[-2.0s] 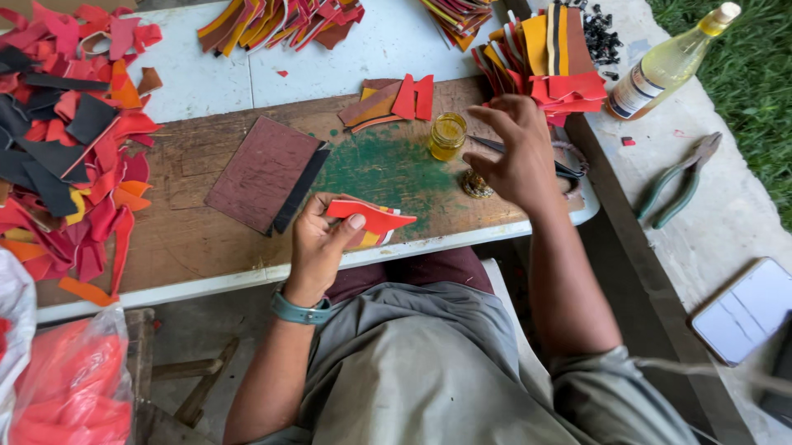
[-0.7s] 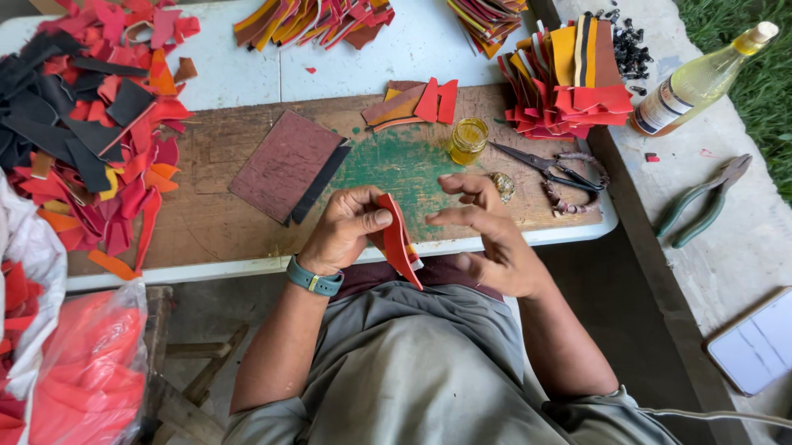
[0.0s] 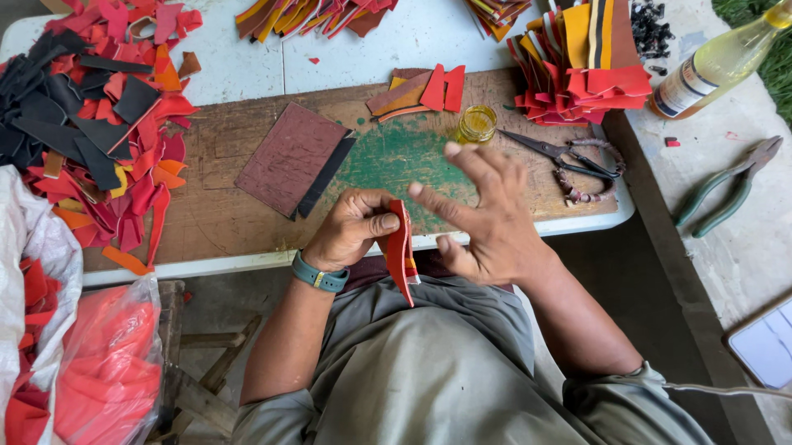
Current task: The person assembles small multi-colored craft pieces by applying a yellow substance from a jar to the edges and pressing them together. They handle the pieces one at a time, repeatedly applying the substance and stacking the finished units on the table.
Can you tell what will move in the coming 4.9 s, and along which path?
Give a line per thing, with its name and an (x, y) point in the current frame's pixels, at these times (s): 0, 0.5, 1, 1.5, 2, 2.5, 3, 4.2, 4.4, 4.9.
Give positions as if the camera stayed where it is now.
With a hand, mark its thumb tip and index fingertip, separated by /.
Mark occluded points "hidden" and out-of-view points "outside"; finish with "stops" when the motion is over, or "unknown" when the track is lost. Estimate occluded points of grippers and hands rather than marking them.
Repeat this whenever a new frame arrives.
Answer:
striped leather piece with orange-red flap: (398, 250) (396, 253) (393, 255) (393, 244) (393, 236) (415, 245) (412, 245) (408, 233) stops
left hand: (394, 217)/(401, 216) (392, 220)/(402, 216) (391, 222)/(399, 219) (386, 215)/(392, 215) (385, 208)/(392, 208) (411, 213)/(416, 214) (408, 215)/(413, 216) (402, 224)/(395, 209) stops
right hand: (434, 245)/(413, 198) (438, 251)/(412, 202) (432, 264)/(409, 220) (502, 150)/(471, 126) (526, 145)/(485, 129) (464, 259)/(435, 213) (452, 268)/(425, 220) (429, 263)/(421, 202) (435, 272)/(432, 222) (433, 267)/(425, 214)

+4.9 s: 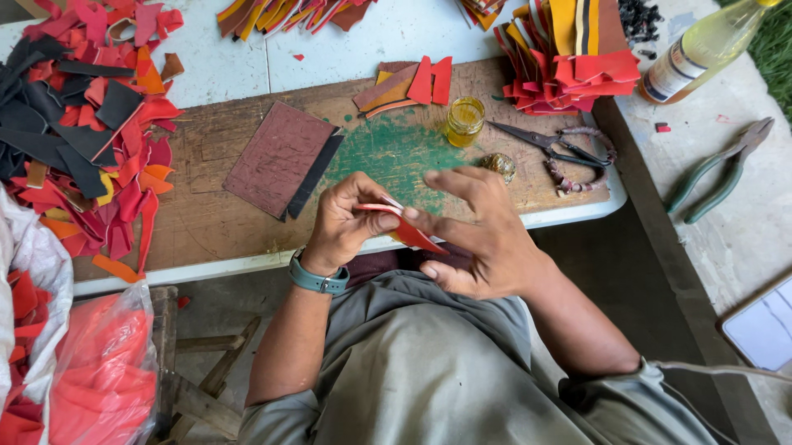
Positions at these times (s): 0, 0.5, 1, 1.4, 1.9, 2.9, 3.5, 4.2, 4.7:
striped leather piece with orange-red flap: (406, 227) (398, 212) (382, 211) (378, 202) (385, 204) (400, 208) (398, 212) (396, 207) (390, 211)
left hand: (395, 217)/(385, 205) (394, 210)/(382, 194) (380, 209)/(361, 198) (374, 205)/(359, 195) (383, 201)/(365, 201) (401, 211)/(389, 214) (398, 209)/(385, 211) (394, 210)/(383, 218) (386, 213)/(377, 221)
right hand: (427, 263)/(417, 210) (433, 229)/(443, 178) (486, 165)/(484, 113) (500, 139)/(464, 129) (502, 183)/(486, 133) (446, 216)/(456, 160) (447, 211)/(445, 168) (436, 241)/(438, 185) (439, 235)/(439, 183)

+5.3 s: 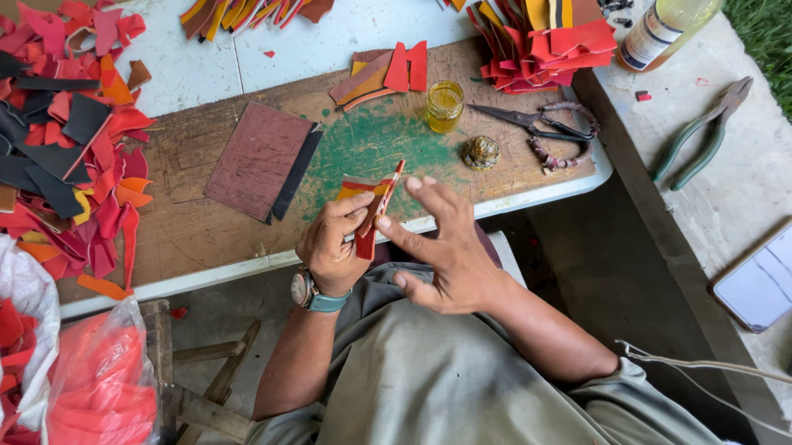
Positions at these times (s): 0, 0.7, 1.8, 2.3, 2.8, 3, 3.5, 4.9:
right hand: (401, 265)/(387, 211) (422, 221)/(418, 170) (431, 212)/(415, 162) (417, 246)/(399, 190) (419, 228)/(401, 175) (416, 233)/(399, 175) (400, 290)/(365, 237) (427, 221)/(413, 166)

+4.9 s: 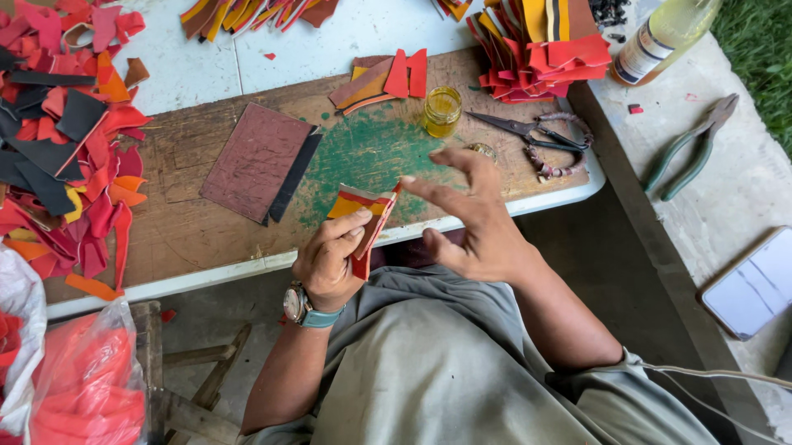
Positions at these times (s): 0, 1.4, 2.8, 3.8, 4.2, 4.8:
striped leather piece with orange-red flap: (369, 219) (361, 92) (347, 92) stops
striped leather piece with crimson flap: (204, 15) (204, 15) outside (292, 103) (370, 213) (389, 249)
left hand: (365, 224)/(354, 233) (372, 89)/(375, 72) outside (352, 170)/(359, 152) (373, 193)/(363, 195) (383, 210)/(378, 191)
right hand: (427, 229)/(414, 175) (437, 202)/(442, 161) (418, 197)/(418, 163) (390, 180)/(417, 118) (417, 204)/(447, 139) (419, 211)/(447, 144)

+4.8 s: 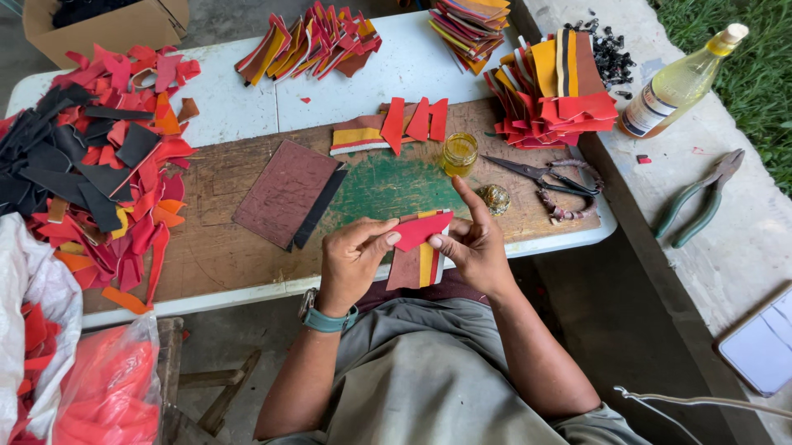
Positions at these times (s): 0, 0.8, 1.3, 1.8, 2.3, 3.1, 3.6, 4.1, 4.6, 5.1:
striped leather piece with crimson flap: (417, 245) (390, 225) (390, 222) (405, 214) (431, 227) (397, 224) (388, 222) (414, 225) stops
left hand: (398, 236)/(395, 219) (382, 231)/(373, 224) (388, 233)/(375, 231) (402, 232)/(388, 233) (419, 239)/(414, 244) (390, 241)/(381, 243) (390, 240)/(379, 242) (409, 240)/(401, 243) stops
right hand: (432, 240)/(459, 179) (471, 176)/(474, 139) (487, 157)/(457, 154) (505, 184)/(479, 159) (469, 252)/(455, 205) (497, 165)/(463, 153) (511, 170)/(472, 151) (468, 279)/(447, 213) (452, 291)/(426, 251) (461, 239)/(439, 204)

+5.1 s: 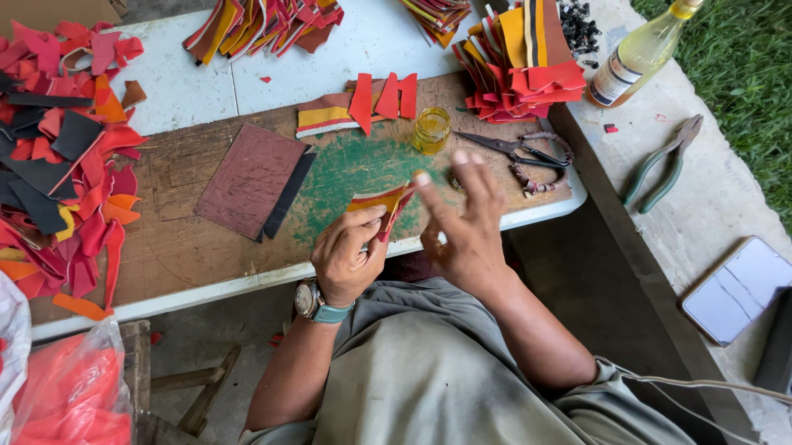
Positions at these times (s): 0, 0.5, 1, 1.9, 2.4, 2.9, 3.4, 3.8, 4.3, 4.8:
striped leather piece with crimson flap: (386, 205) (383, 202) (386, 202) (380, 205) (377, 207) (375, 198) (372, 199) stops
left hand: (383, 221)/(375, 224) (376, 218)/(368, 223) (379, 218)/(366, 224) (371, 221)/(362, 221) (368, 218)/(358, 219) (364, 219)/(357, 220) (362, 216)/(355, 220) (360, 217)/(350, 224) stops
right hand: (436, 219)/(412, 183) (432, 242)/(416, 207) (435, 230)/(409, 199) (417, 235)/(389, 205) (411, 256)/(383, 238) (415, 240)/(388, 209) (411, 254)/(398, 244) (426, 255)/(425, 226) (415, 278)/(414, 271) (410, 269)/(410, 244)

